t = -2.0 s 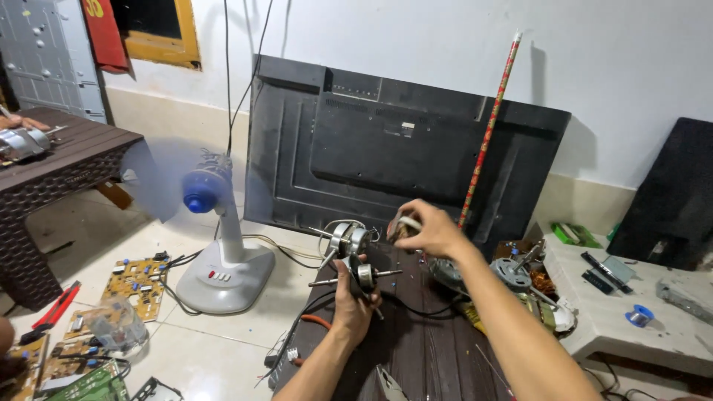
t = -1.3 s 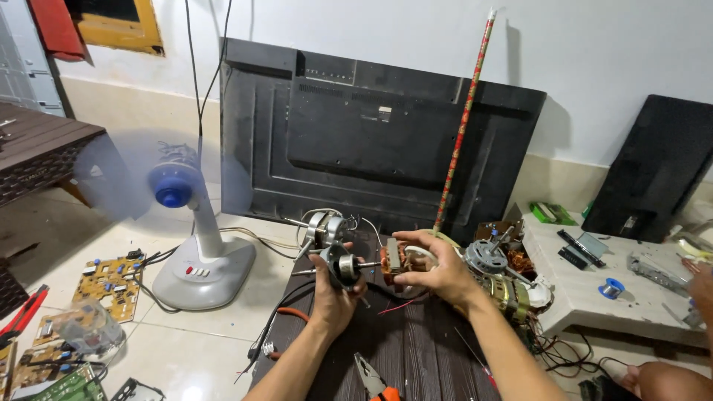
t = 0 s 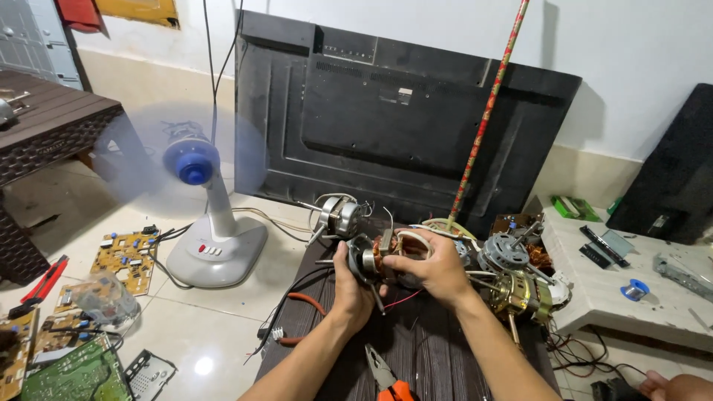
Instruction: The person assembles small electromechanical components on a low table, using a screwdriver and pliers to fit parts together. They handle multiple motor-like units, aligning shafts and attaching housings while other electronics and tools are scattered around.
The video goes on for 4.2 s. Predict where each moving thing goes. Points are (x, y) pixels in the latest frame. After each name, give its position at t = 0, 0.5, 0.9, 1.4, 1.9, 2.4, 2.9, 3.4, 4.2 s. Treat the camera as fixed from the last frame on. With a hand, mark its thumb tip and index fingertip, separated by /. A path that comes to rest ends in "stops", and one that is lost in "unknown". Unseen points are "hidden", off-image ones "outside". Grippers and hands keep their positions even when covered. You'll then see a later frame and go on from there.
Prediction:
silver motor front housing with rotor and shaft: (359, 260) (363, 263) (363, 256) (364, 248) (366, 245) (359, 250) (360, 245) stops
left hand: (339, 238)/(379, 243) (348, 243)/(388, 249) (362, 246)/(377, 236) (347, 242)/(383, 229) (357, 240)/(394, 252) (341, 237)/(392, 246) (352, 232)/(382, 230) (356, 235)/(384, 238) (362, 238)/(390, 240)
right hand: (381, 263)/(392, 230) (370, 256)/(384, 231) (380, 261)/(390, 229) (379, 264)/(393, 231) (375, 253)/(395, 231) (374, 273)/(382, 237) (372, 266)/(384, 230) (367, 271)/(388, 221) (372, 274)/(384, 233)

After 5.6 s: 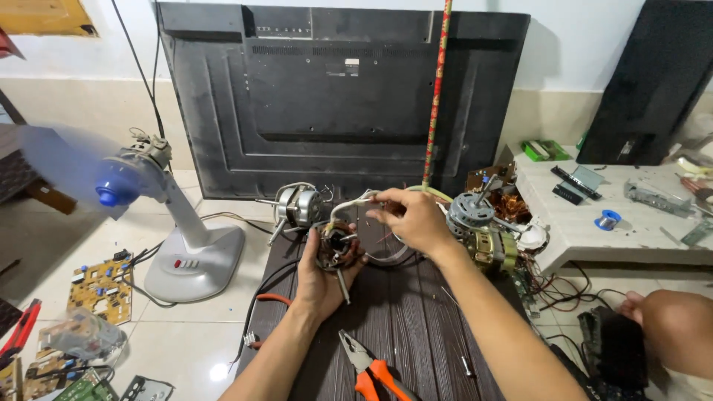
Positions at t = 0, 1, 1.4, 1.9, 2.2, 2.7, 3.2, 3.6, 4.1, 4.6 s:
silver motor front housing with rotor and shaft: (333, 252) (327, 241) (324, 239) (326, 244) (325, 243) (326, 244) (333, 245) (338, 248) (335, 248) (331, 246)
silver motor rear cover: hidden (397, 184) (384, 247) (369, 251) (363, 251) (353, 249) (358, 247) stops
left hand: (311, 228)/(349, 226) (342, 230)/(353, 235) (333, 228)/(351, 233) (332, 229)/(352, 237) (332, 230)/(349, 231) (323, 230)/(359, 239) (331, 253)/(360, 243) (348, 256)/(354, 229) (358, 255)/(366, 240) (345, 244)/(366, 235)
right hand: (378, 207)/(375, 200) (412, 204)/(393, 162) (392, 278)/(380, 227) (380, 273)/(362, 227) (378, 276)/(361, 227) (361, 278)/(356, 220) (359, 272)/(367, 227) (366, 275)/(372, 233) (360, 275)/(370, 232) (404, 243)/(392, 232)

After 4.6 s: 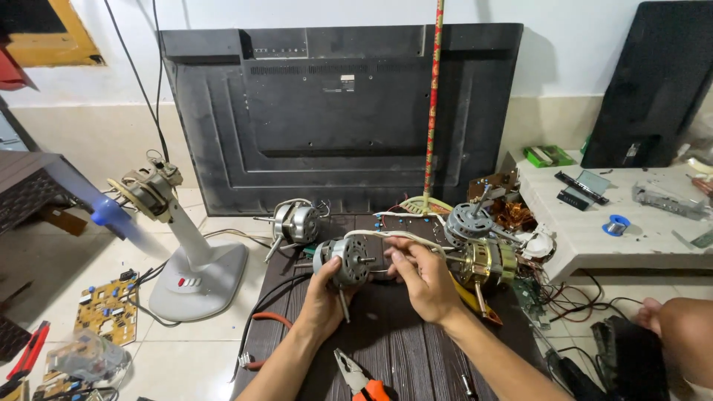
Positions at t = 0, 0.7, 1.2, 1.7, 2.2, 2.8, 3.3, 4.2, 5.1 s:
silver motor front housing with rotor and shaft: (325, 261) (354, 273) (362, 281) (319, 259) (326, 257) (366, 270) (391, 285) (360, 272) (362, 275)
copper-wound stator with white cable: (338, 260) (367, 274) (377, 284) (332, 256) (338, 254) (379, 272) (403, 291) (372, 276) (372, 276)
silver motor rear cover: (354, 262) (380, 276) (388, 289) (347, 259) (351, 257) (391, 275) (387, 277) stops
long silver bolt: (467, 385) (467, 385) (467, 385) (467, 385) (467, 385) (439, 353) (416, 326) (411, 287) (408, 285)
left hand: (338, 258)/(360, 249) (378, 294)/(363, 242) (390, 307)/(371, 246) (356, 252)/(342, 250) (350, 259)/(350, 265) (390, 291)/(365, 241) (410, 312)/(373, 251) (384, 281)/(354, 300) outside
right hand: (396, 256)/(385, 245) (432, 235)/(416, 262) (406, 242)/(407, 270) (430, 253)/(433, 287) (472, 391)/(477, 381) (448, 382)/(431, 362) (422, 350)/(417, 333) (411, 284)/(416, 278) (415, 283)/(410, 276)

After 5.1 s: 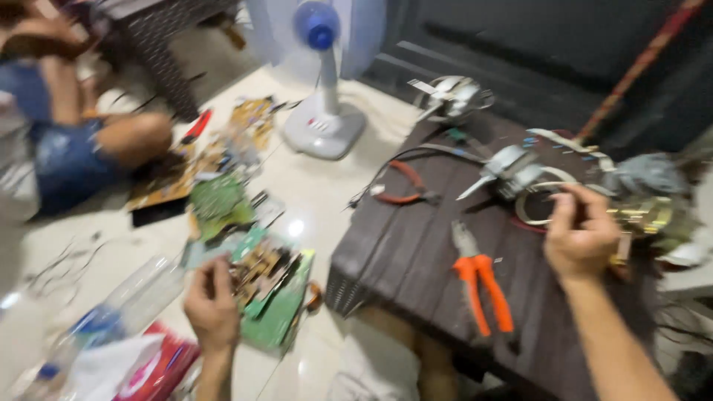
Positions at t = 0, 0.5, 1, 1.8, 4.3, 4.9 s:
long silver bolt: (557, 195) (543, 202) (542, 200) (544, 200) hidden hidden
left hand: (226, 266)/(231, 259) (305, 337)/(299, 315) (268, 325)/(264, 293) (294, 317)/(290, 301) (517, 199)/(529, 150) (510, 176)/(515, 174)
right hand: (568, 196)/(565, 187) (556, 196)/(556, 189) (554, 199)/(555, 192) (556, 196)/(556, 189) (552, 167)/(553, 166) (561, 202)/(562, 196)

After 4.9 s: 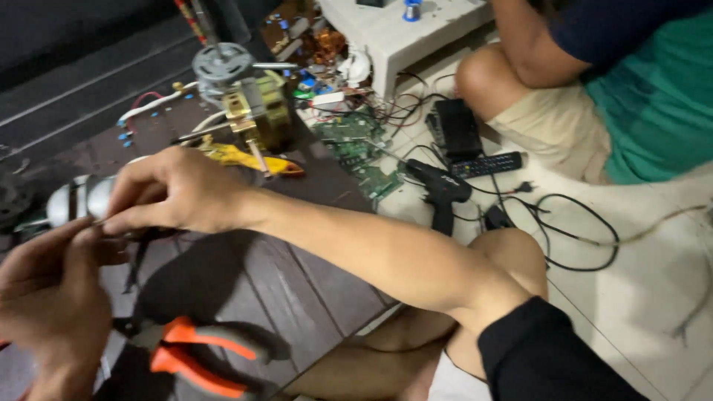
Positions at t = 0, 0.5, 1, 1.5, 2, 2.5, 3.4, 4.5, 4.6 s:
silver motor front housing with rotor and shaft: (65, 204) (65, 204) (65, 204) (65, 204) (65, 204) (63, 225) (76, 220) stops
copper-wound stator with white cable: (82, 198) (82, 198) (82, 198) (82, 198) (82, 198) (75, 228) (94, 215) (87, 212) (86, 212)
silver motor rear cover: (102, 197) (102, 197) (102, 197) (102, 197) (102, 197) (91, 227) (112, 207) (105, 206) (104, 205)
long silver bolt: hidden hidden hidden hidden (63, 253) (78, 249) hidden hidden hidden
right hand: (106, 229)/(109, 217) (129, 223)/(121, 227) (117, 211)/(110, 212) (83, 245)/(94, 247) (72, 265)/(67, 251) (89, 249)/(77, 246) (114, 242)/(113, 237) (81, 251)/(69, 250) (80, 253)/(68, 251)

